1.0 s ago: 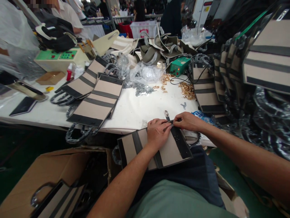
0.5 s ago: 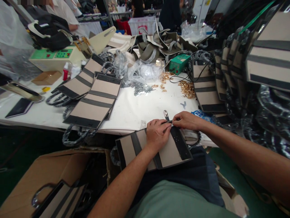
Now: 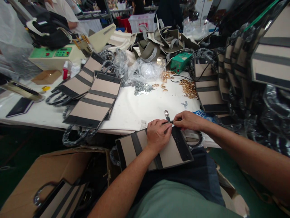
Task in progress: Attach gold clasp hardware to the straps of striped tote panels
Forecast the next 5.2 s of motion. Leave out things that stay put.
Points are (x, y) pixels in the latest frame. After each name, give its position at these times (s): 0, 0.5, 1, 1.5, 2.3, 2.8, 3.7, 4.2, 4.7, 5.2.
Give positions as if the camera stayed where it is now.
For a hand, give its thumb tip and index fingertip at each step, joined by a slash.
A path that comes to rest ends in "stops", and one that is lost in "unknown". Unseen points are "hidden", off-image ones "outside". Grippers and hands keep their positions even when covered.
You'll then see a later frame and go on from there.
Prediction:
square silver backing plate: hidden hidden hidden hidden (147, 93) (183, 143) (178, 138) stops
right hand: (176, 124)/(175, 127) (177, 125)/(176, 126) (170, 113)/(170, 114) (145, 94)/(147, 90) (148, 93)/(148, 94) (181, 141)/(184, 142) (179, 136)/(179, 137) (180, 135)/(179, 137) (179, 135)/(179, 136) (179, 139)/(177, 138)

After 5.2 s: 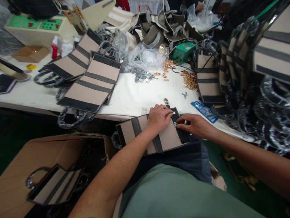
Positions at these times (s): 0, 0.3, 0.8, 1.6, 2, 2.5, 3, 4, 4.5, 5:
metal hand tool: hidden hidden (201, 110) (188, 103) (178, 101) (183, 102) (182, 98) (176, 105) (179, 104) (181, 101)
left hand: (172, 114)/(172, 114) (172, 114)/(172, 113) (172, 114)/(172, 114) (171, 113)/(172, 112) (171, 112)/(170, 109) (169, 113)/(164, 113) stops
right hand: (178, 125)/(176, 124) (178, 127)/(176, 124) (201, 90)/(199, 96) (192, 89)/(192, 99) (172, 93)/(176, 102) (178, 93)/(182, 102) (175, 91)/(179, 100) (168, 100)/(172, 107) (174, 95)/(180, 103) (179, 93)/(184, 101)

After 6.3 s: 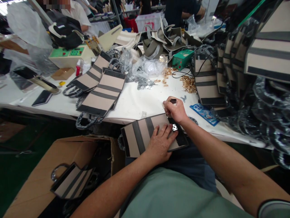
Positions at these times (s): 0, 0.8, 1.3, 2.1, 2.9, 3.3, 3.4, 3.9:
metal hand tool: (171, 106) (171, 106) (170, 106) (184, 119) (181, 119) (177, 120) (175, 120) (174, 121)
right hand: (163, 102)/(168, 109) (163, 102)/(167, 108) (162, 102)/(167, 108) (186, 108)/(190, 115) (177, 110)/(183, 118) (169, 115)/(174, 122) (166, 117)/(171, 124) (168, 117)/(174, 123)

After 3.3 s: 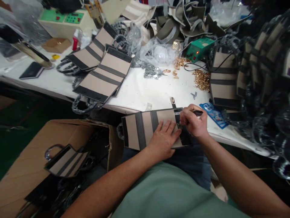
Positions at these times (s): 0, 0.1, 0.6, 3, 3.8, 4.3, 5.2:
beige tote panel with dark stripes: (155, 129) (155, 128) (155, 129) hidden (193, 146) stops
metal hand tool: (190, 118) (188, 118) (187, 119) hidden (179, 108) (204, 113) (185, 117)
narrow silver backing plate: (177, 113) hidden hidden hidden (166, 141) (168, 135) (168, 135)
square silver backing plate: (179, 125) (179, 125) hidden outside (174, 129) (175, 124) (174, 125)

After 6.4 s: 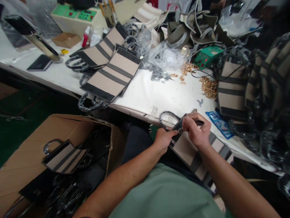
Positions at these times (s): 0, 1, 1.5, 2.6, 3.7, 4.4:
beige tote panel with dark stripes: (200, 153) (205, 162) (205, 176) (194, 151) (194, 146) (196, 142)
metal hand tool: (193, 124) (209, 128) (200, 139) (193, 120) (185, 129) (182, 130)
narrow silver backing plate: (173, 142) (174, 150) (171, 177) (166, 139) (164, 136) hidden
square silver backing plate: hidden (183, 137) (177, 160) (173, 129) (172, 125) (172, 124)
left hand: (180, 129)/(177, 131) (183, 140)/(179, 138) (165, 132)/(168, 140) (175, 120)/(180, 116) (173, 119)/(180, 115) (168, 116)/(178, 114)

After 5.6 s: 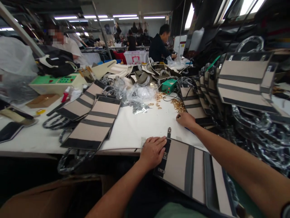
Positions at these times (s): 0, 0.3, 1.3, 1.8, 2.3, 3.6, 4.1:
metal hand tool: (180, 116) (179, 122) (174, 139) (177, 142) (177, 144) (187, 137) (181, 137)
narrow silver backing plate: hidden (172, 127) (169, 142) stops
left hand: (164, 150)/(169, 142) (165, 150)/(169, 142) (168, 144)/(169, 141) (167, 144)/(169, 142) (169, 144)/(170, 141) stops
right hand: (178, 120)/(177, 120) (174, 128)/(174, 128) (170, 141)/(169, 142) (173, 145)/(171, 144) (172, 145)/(171, 145) (182, 125)/(186, 134) (182, 127)/(184, 136)

